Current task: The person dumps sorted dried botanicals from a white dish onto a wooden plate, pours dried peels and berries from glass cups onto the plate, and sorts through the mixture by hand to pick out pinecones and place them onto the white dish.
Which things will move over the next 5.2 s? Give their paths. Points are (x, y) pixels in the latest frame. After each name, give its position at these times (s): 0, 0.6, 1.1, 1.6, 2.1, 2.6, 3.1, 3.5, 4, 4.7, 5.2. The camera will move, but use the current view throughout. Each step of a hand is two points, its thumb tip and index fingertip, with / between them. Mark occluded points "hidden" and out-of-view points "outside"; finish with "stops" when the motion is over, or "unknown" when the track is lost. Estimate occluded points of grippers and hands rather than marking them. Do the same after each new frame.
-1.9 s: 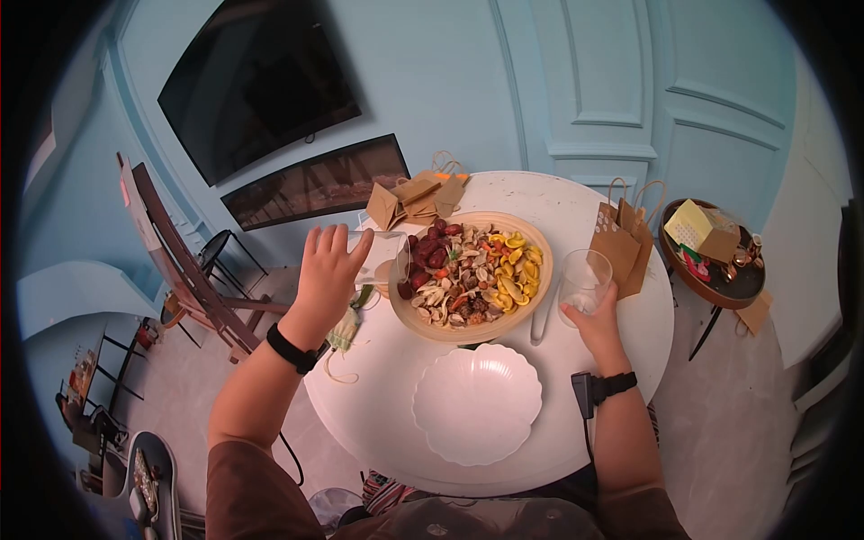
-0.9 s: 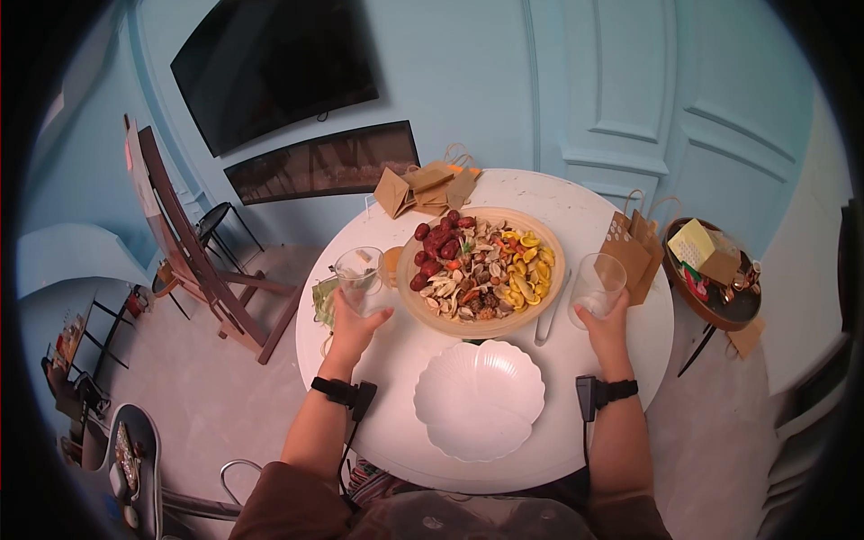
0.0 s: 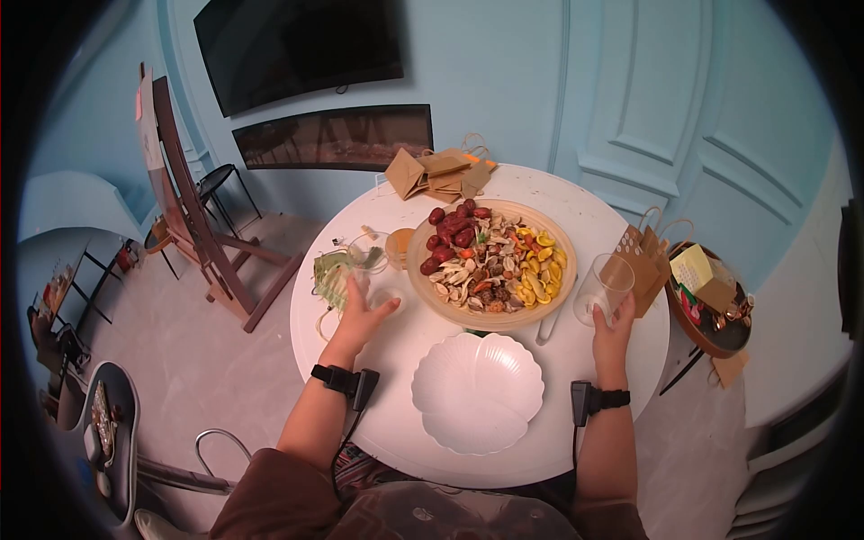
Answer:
clear glass cup: (603, 289) (594, 290) (590, 292) (574, 277) stops
small brown pinecone: hidden hidden hidden hidden hidden hidden hidden hidden (482, 261) (496, 285) (471, 319)
left hand: (398, 300)/(354, 268) (386, 296)/(353, 261) (417, 315)/(428, 294) (435, 321)/(445, 315) (445, 332)/(455, 325) (445, 268)/(446, 255) (480, 283)/(485, 269) (483, 285)/(486, 275) (498, 272)/(491, 267) (492, 305)/(498, 291) (497, 302)/(499, 290)

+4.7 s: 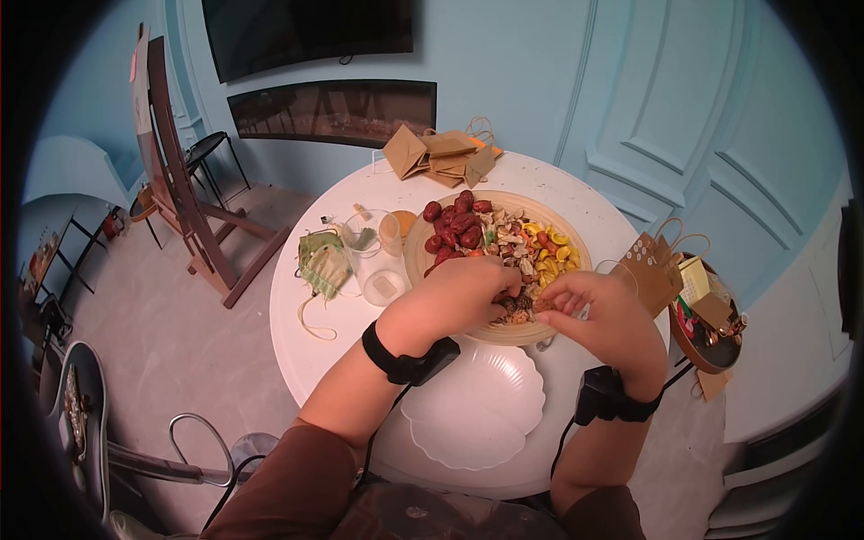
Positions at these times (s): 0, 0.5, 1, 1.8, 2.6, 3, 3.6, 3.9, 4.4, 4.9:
small brown pinecone: (543, 306) (501, 343) (480, 390) stops
small brown pinecone: hidden hidden hidden (525, 307) (477, 358) (477, 411) stops
small brown pinecone: hidden hidden hidden hidden hidden hidden hidden hidden (507, 355) (484, 423)
small dark round pinecone: hidden hidden hidden hidden hidden hidden hidden (529, 299) (561, 283) (538, 320)
left hand: (500, 309)/(508, 294) (506, 306)/(508, 292) (509, 284)/(502, 271) (492, 351)/(488, 342) (478, 305)/(487, 286) (485, 299)/(483, 287) (500, 299)/(494, 287) (502, 337)/(500, 329) (505, 363)/(501, 354) (504, 298)/(511, 283)
right hand: (547, 315)/(549, 301) (503, 354)/(511, 341) (528, 323)/(531, 310) (522, 326)/(526, 314) (473, 367)/(482, 357) (478, 369)/(486, 359) (533, 314)/(531, 297) (533, 312)/(534, 296) (563, 296)/(569, 278) (543, 329)/(546, 321)

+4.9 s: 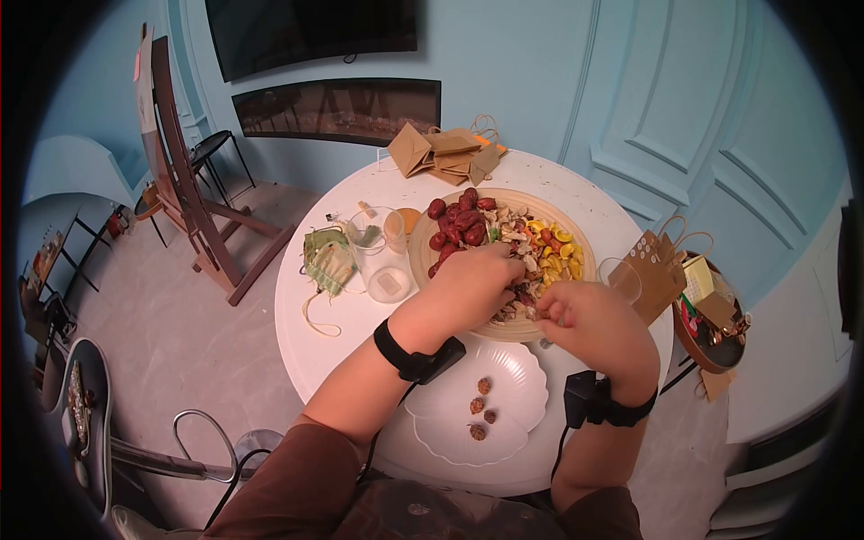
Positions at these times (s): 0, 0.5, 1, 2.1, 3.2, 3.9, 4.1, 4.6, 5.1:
small dark round pinecone: (540, 316) (471, 369) (472, 394) stops
left hand: (506, 294)/(513, 280) (503, 293)/(508, 285) (510, 289)/(511, 283) (511, 283)/(508, 280) (494, 267)/(502, 257) (482, 266)/(498, 253) (483, 266)/(497, 253) (500, 265)/(506, 252) (506, 353)/(503, 344)
right hand: (545, 325)/(548, 317) (474, 370)/(481, 366) (550, 279)/(552, 277) (552, 272)/(554, 263) (546, 310)/(554, 309) (467, 362)/(476, 357) (494, 321)/(500, 317) (523, 283)/(531, 270) (524, 284)/(533, 267)

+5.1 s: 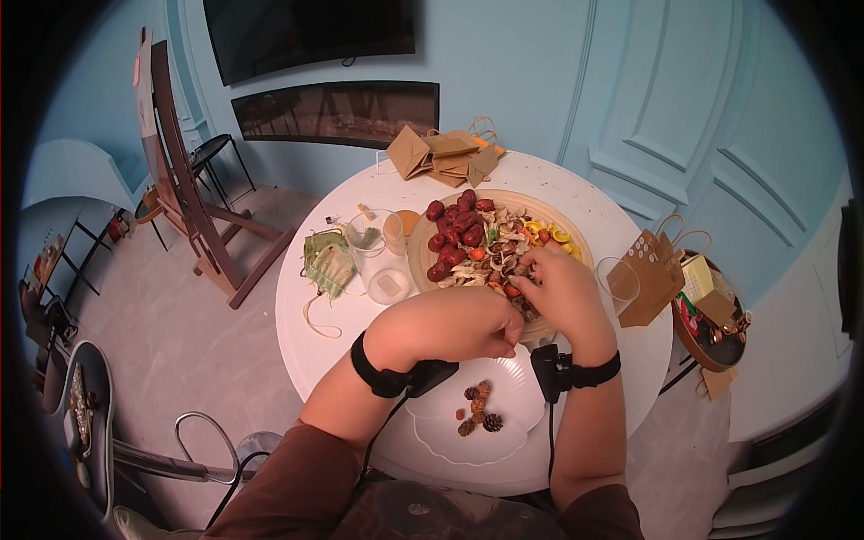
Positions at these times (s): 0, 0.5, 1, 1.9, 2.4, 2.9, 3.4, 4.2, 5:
tiny brown pinecone: (512, 351) (497, 377) stops
dark oval pinecone: hidden (543, 278) (476, 354) (453, 414) stops
brown oval pinecone: hidden hidden hidden hidden hidden hidden (518, 263) (518, 321) (478, 375)
left hand: (505, 353)/(501, 344) (490, 282)/(497, 270) (485, 286)/(492, 273) (489, 294)/(493, 283) (488, 294)/(489, 285) (490, 292)/(493, 282) (508, 272)/(515, 248) (496, 288)/(506, 275) (499, 291)/(508, 266)
right hand: (522, 284)/(531, 267) (548, 290)/(553, 273) (480, 362)/(485, 354) (533, 303)/(535, 289) (526, 297)/(527, 283) (522, 293)/(525, 277) (518, 278)/(522, 260) (519, 332)/(526, 321) (487, 351)/(498, 341)

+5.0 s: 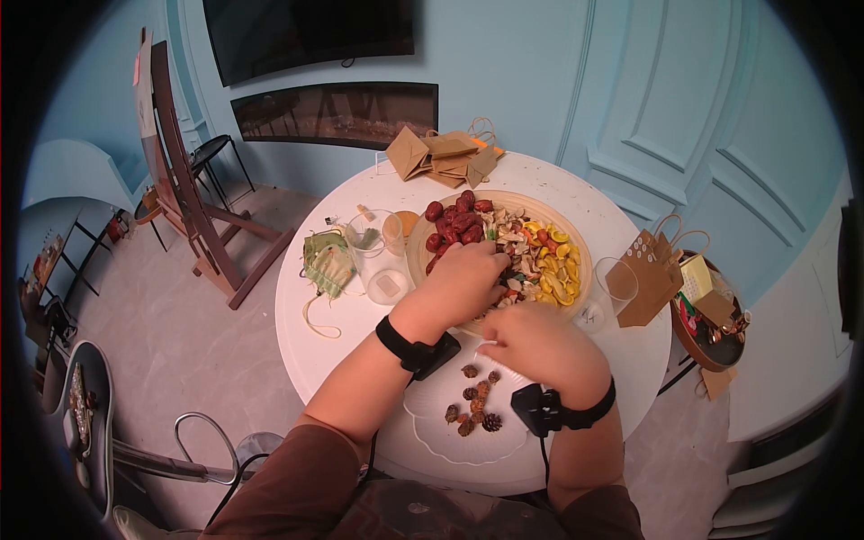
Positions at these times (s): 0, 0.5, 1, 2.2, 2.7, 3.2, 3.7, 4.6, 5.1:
long narrow pinecone: hidden hidden hidden hidden (527, 260) (499, 299) (449, 377) (460, 381) (460, 381)
small brown pinecone: hidden hidden hidden hidden hidden hidden hidden (524, 255) (497, 319)
left hand: (498, 291)/(507, 266) (504, 290)/(514, 265) (509, 287)/(513, 272) (507, 282)/(501, 268) (518, 263)/(517, 250) (477, 270)/(474, 263) (476, 279)/(476, 268) (514, 256)/(514, 238) (487, 275)/(490, 264)
right hand: (486, 351)/(497, 340) (549, 304)/(560, 293) (544, 304)/(550, 289) (541, 288)/(543, 284) (519, 270)/(522, 243) (503, 311)/(507, 300) (454, 370)/(462, 364) (519, 270)/(523, 248) (498, 331)/(499, 317)

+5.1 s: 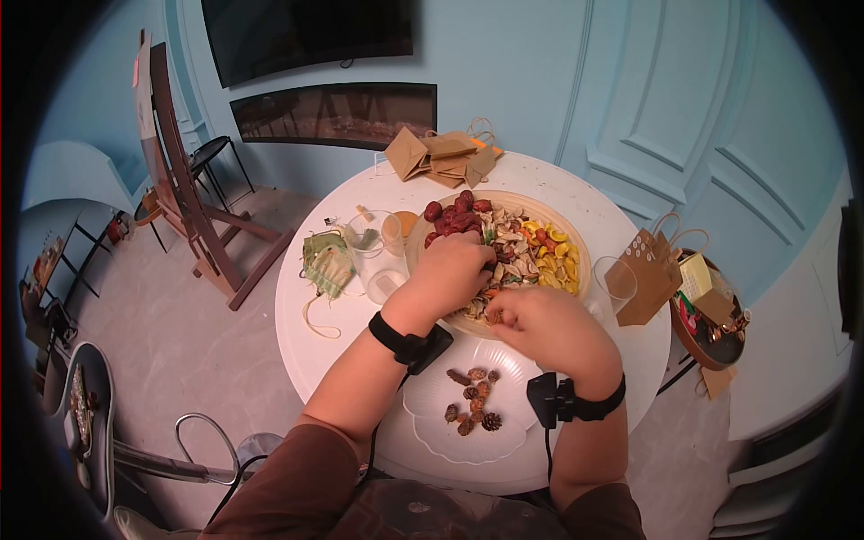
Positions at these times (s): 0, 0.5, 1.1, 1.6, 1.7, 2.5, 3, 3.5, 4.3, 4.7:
small brown pinecone: (494, 317) (455, 398) stops
long narrow pinecone: hidden hidden hidden hidden hidden (520, 265) (496, 321) (463, 371) stops
left hand: (485, 274)/(489, 264) (486, 278)/(484, 265) (485, 274)/(482, 265) (487, 278)/(484, 269) (487, 276)/(483, 267) (506, 266)/(504, 256) (488, 259)/(497, 251) (489, 264)/(497, 256) (490, 272)/(493, 259) (490, 276)/(495, 262)
right hand: (496, 331)/(497, 317) (460, 375)/(472, 365) (521, 305)/(532, 299) (522, 298)/(530, 285) (521, 297)/(529, 283) (521, 277)/(523, 258) (501, 329)/(504, 316) (473, 360)/(486, 346) (547, 302)/(556, 299) (541, 303)/(553, 298)

